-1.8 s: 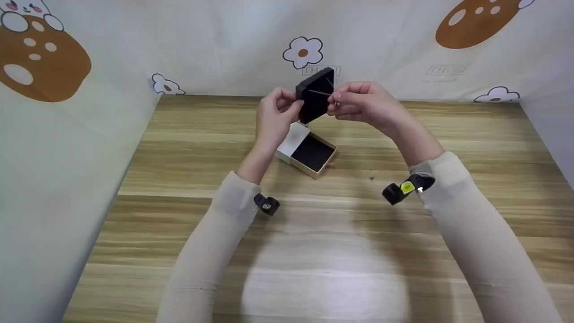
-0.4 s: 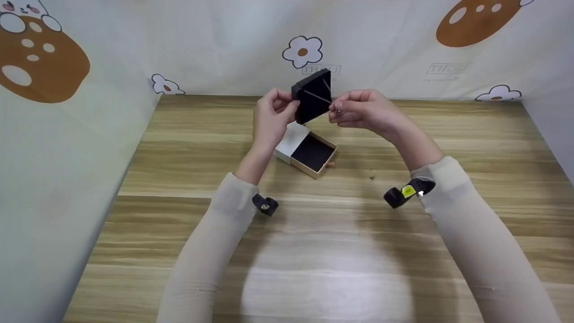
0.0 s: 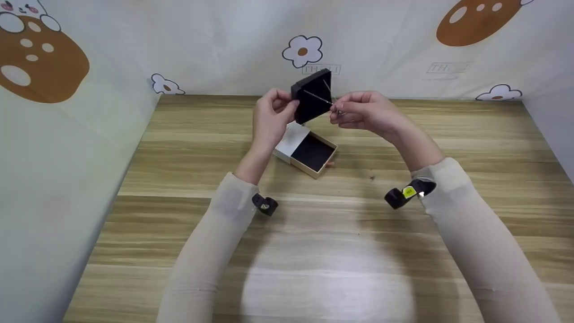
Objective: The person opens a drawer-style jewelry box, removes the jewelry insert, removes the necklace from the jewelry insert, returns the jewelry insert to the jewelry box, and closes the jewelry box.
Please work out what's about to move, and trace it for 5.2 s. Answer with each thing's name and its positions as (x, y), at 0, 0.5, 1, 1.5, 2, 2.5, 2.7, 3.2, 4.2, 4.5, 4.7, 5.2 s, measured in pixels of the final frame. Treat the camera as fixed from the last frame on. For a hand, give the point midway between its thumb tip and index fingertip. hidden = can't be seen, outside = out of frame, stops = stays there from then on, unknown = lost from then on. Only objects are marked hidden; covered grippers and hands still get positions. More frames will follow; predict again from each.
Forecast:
black foam jewelry insert: (312, 96) (311, 95) (309, 95) (308, 95) (306, 94) (305, 93) (305, 93) (303, 93) (300, 94) (299, 94) stops
silver pendant necklace: (334, 106) (334, 108) (336, 110) (339, 112) (340, 114) (341, 116) (342, 116) (343, 117) (346, 121) (348, 120) (349, 121) (353, 124)
left hand: (293, 104) (292, 104) (290, 103) (288, 103) (287, 103) (286, 102) (285, 102) (284, 102) (280, 103) stops
right hand: (331, 111) (332, 112) (334, 115) (338, 118) (339, 122) (342, 124) (342, 125) (344, 127) (348, 131) (351, 131) (353, 132) (358, 132)

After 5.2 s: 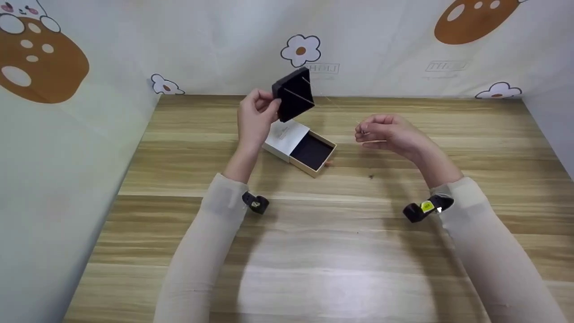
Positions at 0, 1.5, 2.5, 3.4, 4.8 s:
black foam jewelry insert: (293, 94) (291, 99) (297, 104) (297, 106) (294, 109)
silver pendant necklace: (351, 123) (358, 96) (360, 77) (362, 82) (366, 91)
left hand: (275, 103) (273, 107) (278, 112) (280, 114) (277, 118)
right hand: (356, 131) (372, 102) (369, 72) (371, 76) (377, 86)

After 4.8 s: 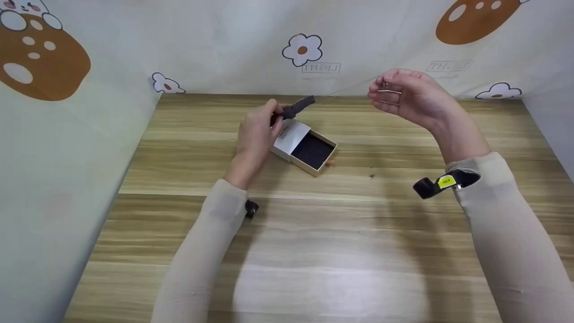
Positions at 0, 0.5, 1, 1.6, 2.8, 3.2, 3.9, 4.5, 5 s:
silver pendant necklace: (368, 90) (372, 88) (376, 86) (382, 84) (406, 100) (392, 95) (409, 95) (408, 100) (409, 111)
right hand: (379, 85) (384, 82) (390, 80) (401, 77) (413, 79) (415, 78) (417, 76) (422, 81) (428, 91)

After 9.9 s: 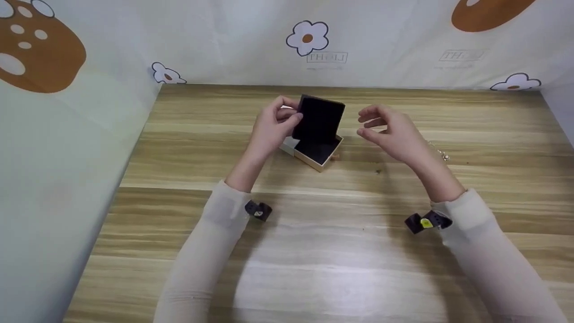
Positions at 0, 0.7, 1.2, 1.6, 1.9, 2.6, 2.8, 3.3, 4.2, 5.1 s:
black foam jewelry insert: (318, 119) (328, 129) (331, 132) (330, 138) (323, 142) (318, 143) stops
white drawer-style jewelry box: (310, 148) (310, 148) (310, 148) (298, 137) stops
left hand: (297, 116) (306, 120) (291, 130) (287, 139) stops
right hand: (355, 126) (342, 125) (345, 127) (344, 130) (339, 135) (329, 151) (327, 151) (324, 154) (316, 163) (319, 148)

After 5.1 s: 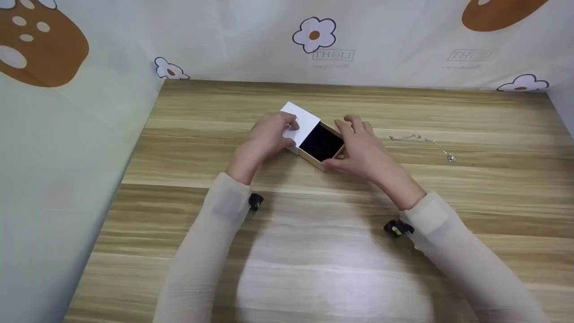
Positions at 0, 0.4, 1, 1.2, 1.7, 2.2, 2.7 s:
black foam jewelry insert: (320, 144) (321, 143) (319, 142) (319, 141) (317, 140) (315, 139) (311, 136)
white drawer-style jewelry box: (309, 137) (308, 137) (307, 135) (306, 135) (306, 134) (304, 132) (300, 129)
right hand: (324, 147) (326, 152) (323, 150) (322, 150) (319, 150) (314, 147) (307, 140)

